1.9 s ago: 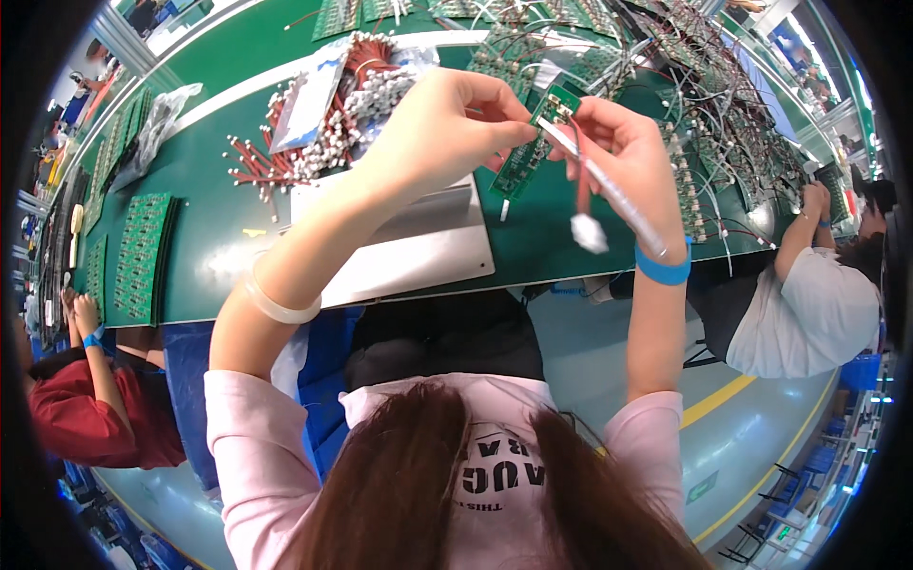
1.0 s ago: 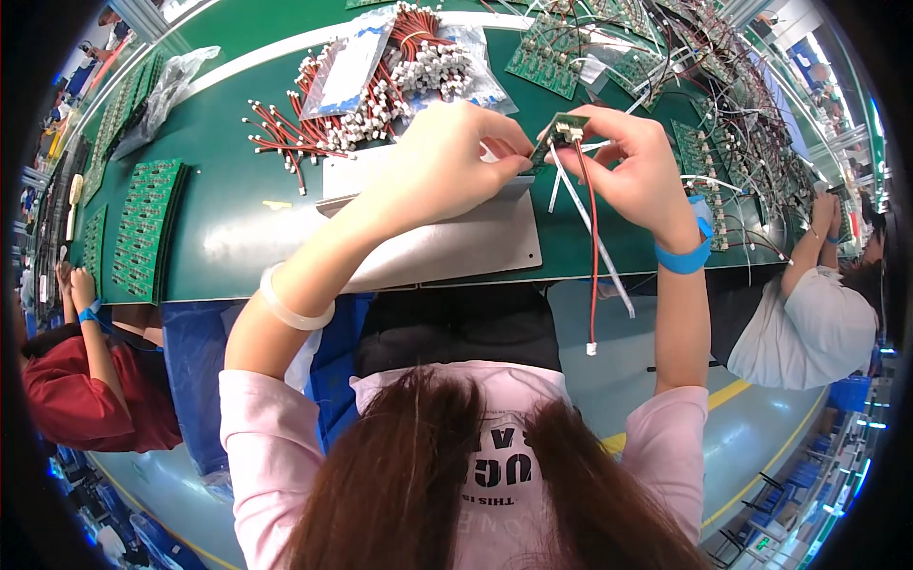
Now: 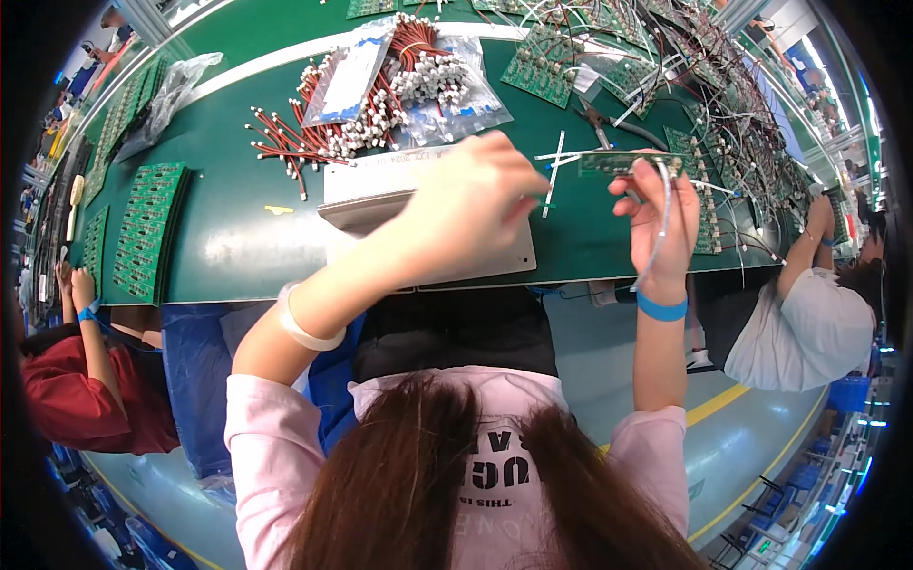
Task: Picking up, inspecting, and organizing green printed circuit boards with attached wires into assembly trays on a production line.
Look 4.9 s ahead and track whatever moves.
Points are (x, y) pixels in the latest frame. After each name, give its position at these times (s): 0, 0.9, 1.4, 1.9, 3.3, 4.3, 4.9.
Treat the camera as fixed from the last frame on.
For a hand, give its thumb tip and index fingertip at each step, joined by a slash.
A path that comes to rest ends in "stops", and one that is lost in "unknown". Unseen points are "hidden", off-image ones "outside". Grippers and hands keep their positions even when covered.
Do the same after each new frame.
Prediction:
small green circuit board with wires: (632, 164) (716, 200) (600, 214) (612, 214) stops
long green circuit panel with wires: hidden hidden hidden hidden (657, 78) (797, 59) (801, 47)
left hand: (526, 203)/(540, 192) (562, 189)/(558, 182) (552, 241)/(556, 224) (548, 176)/(537, 156) (546, 176)/(541, 173) (544, 175)/(540, 171) (540, 180)/(535, 168)
right hand: (643, 168)/(641, 159) (723, 200)/(733, 171) (623, 211)/(629, 172) (764, 136)/(766, 124) (664, 63)/(671, 72) (774, 114)/(783, 88) (785, 75)/(786, 56)

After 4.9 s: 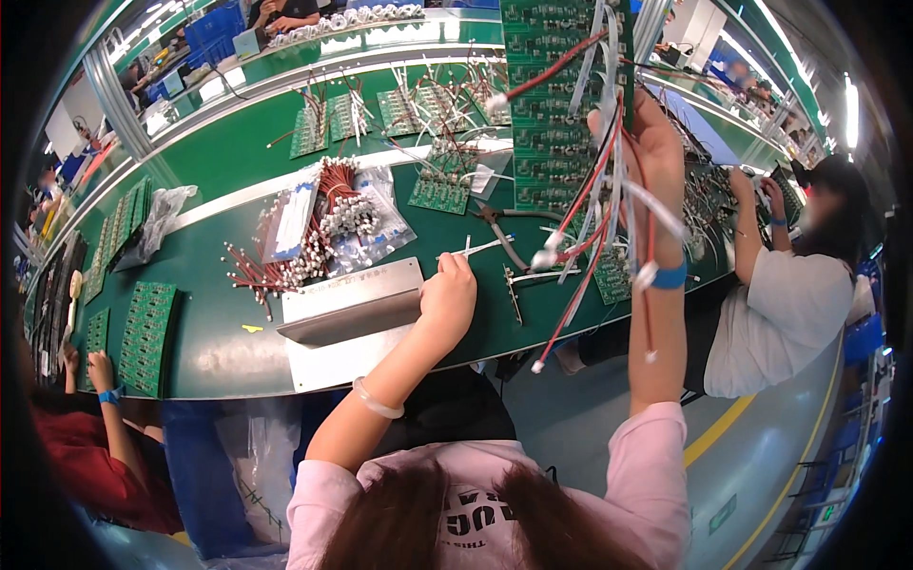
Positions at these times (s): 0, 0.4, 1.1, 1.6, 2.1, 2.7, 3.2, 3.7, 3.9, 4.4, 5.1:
long green circuit panel with wires: (566, 100) (557, 163) (455, 181) (554, 158) (526, 166) stops
long green circuit panel with wires: hidden hidden hidden hidden (630, 194) (625, 195) (619, 199) stops
left hand: (458, 281)/(451, 272) (459, 284)/(453, 280) (182, 454)/(177, 450) (225, 385)/(222, 399) (245, 359)/(238, 344) (224, 358)/(228, 356) (213, 373)/(213, 371) (222, 362)/(222, 367) (217, 350)/(209, 351) (235, 360)/(218, 356) (242, 354)/(233, 341)
right hand: (604, 121)/(601, 101) (606, 153)/(596, 123) (531, 182)/(525, 156) (569, 137)/(573, 143) (697, 120)/(693, 107) (655, 223)/(652, 229) (644, 231)/(647, 231) (635, 244)/(640, 242) (648, 268)/(655, 276) (648, 282)/(659, 282) (650, 284)/(661, 283)

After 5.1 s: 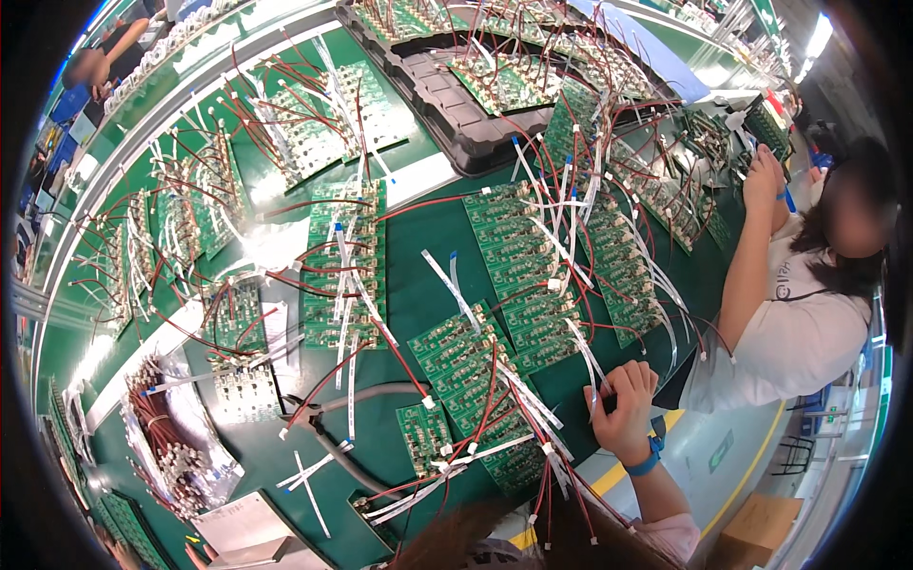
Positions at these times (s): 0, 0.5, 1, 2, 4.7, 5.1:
left hand: (200, 554)/(188, 542) (203, 551)/(188, 549) (193, 532)/(177, 529) (208, 547)/(188, 544) (408, 73)/(380, 39) (442, 84)/(406, 47)
right hand: (595, 390)/(611, 393) (593, 387)/(608, 394) (593, 386)/(610, 393) (602, 3)/outside (674, 75)/(659, 69) (473, 15)/(470, 19)

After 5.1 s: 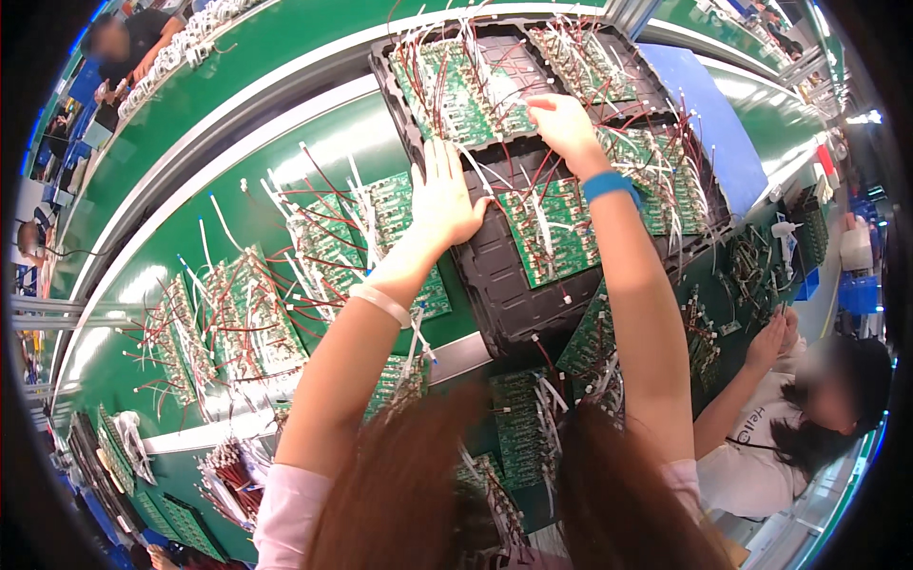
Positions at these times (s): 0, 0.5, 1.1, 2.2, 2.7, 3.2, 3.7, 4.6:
wide green circuit panel with wires: (556, 231) (549, 229) (532, 210) (480, 248) (531, 229) stops
pair of wired green circuit panels: (459, 93) (459, 93) (459, 93) (459, 93) (459, 93) (459, 93) (492, 90) hidden
left hand: (485, 197)/(448, 144) (485, 230)/(473, 209) (496, 216)/(488, 202) (409, 262)/(411, 260) (438, 169)/(429, 159) (443, 87)/(462, 100) (447, 98)/(448, 101) (233, 70)/(235, 41)
right hand: (533, 109)/(528, 108) (602, 109)/(592, 108) (739, 296)/(727, 287) (707, 261)/(696, 247) (735, 273)/(726, 261) (745, 325)/(737, 318) (724, 356)/(719, 352) (736, 448)/(729, 444)

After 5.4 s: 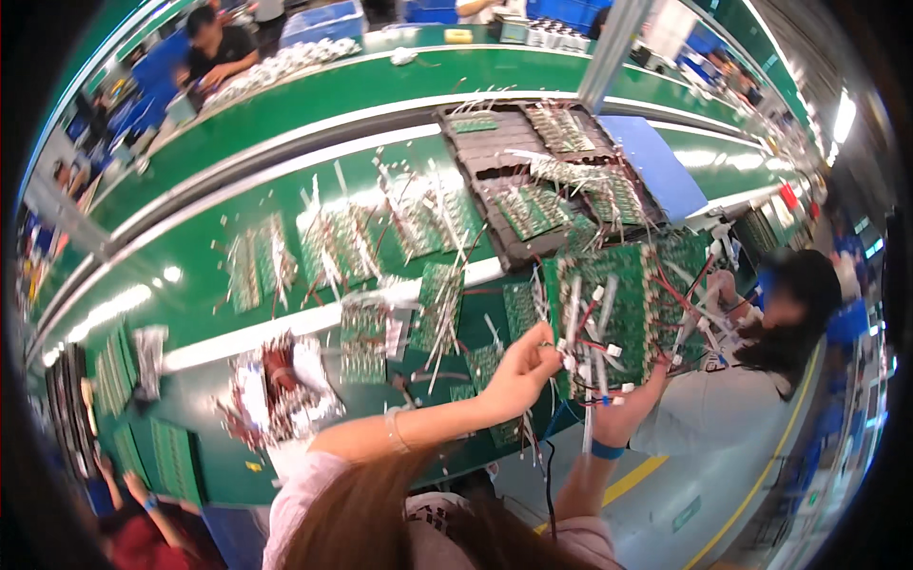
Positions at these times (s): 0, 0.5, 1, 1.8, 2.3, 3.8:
pair of wired green circuit panels: (628, 313) (540, 452) (342, 546) (350, 457) hidden hidden
left hand: (555, 356)/(555, 345) (415, 487)/(436, 450) (330, 461)/(336, 441) (255, 415)/(275, 395) unknown
right hand: (661, 358)/(644, 328) (562, 460)/(566, 433) (564, 508)/(571, 474) (745, 350)/(721, 324) (653, 280)/(639, 275) unknown

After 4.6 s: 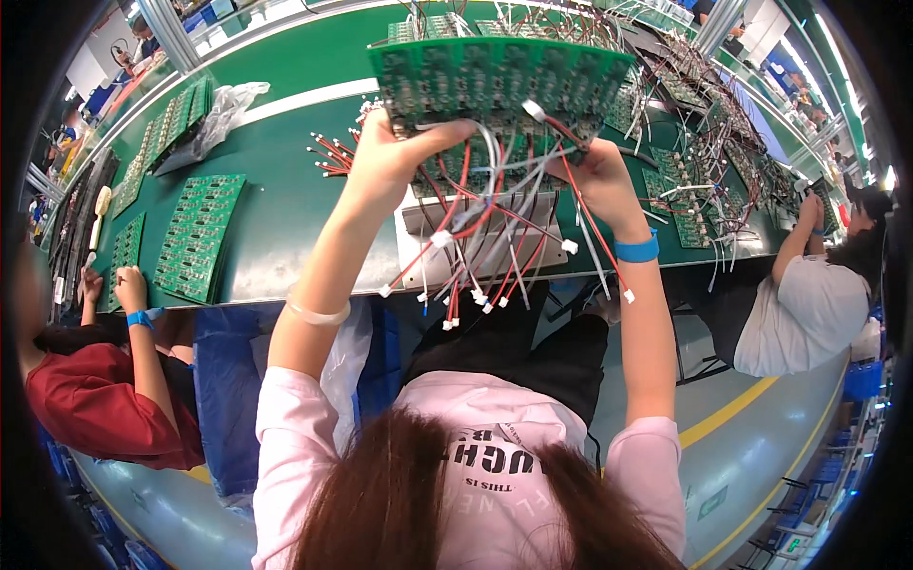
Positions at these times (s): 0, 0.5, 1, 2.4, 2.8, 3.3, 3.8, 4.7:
pair of wired green circuit panels: (496, 107) (484, 123) (495, 127) (572, 118) (558, 162) (671, 165) (717, 214) (706, 214)
left hand: (462, 133)/(467, 114) (458, 147)/(459, 126) (470, 157)/(471, 134) (441, 117)/(455, 87) (513, 177)/(520, 195) (464, 202)/(468, 183) (531, 207)/(543, 189) (533, 219)/(566, 197)
right hand: (549, 166)/(542, 151) (535, 173)/(533, 165) (544, 180)/(541, 170) (600, 186)/(597, 173) (582, 214)/(567, 203) (677, 223)/(668, 203) (705, 270)/(704, 251) (704, 276)/(696, 263)

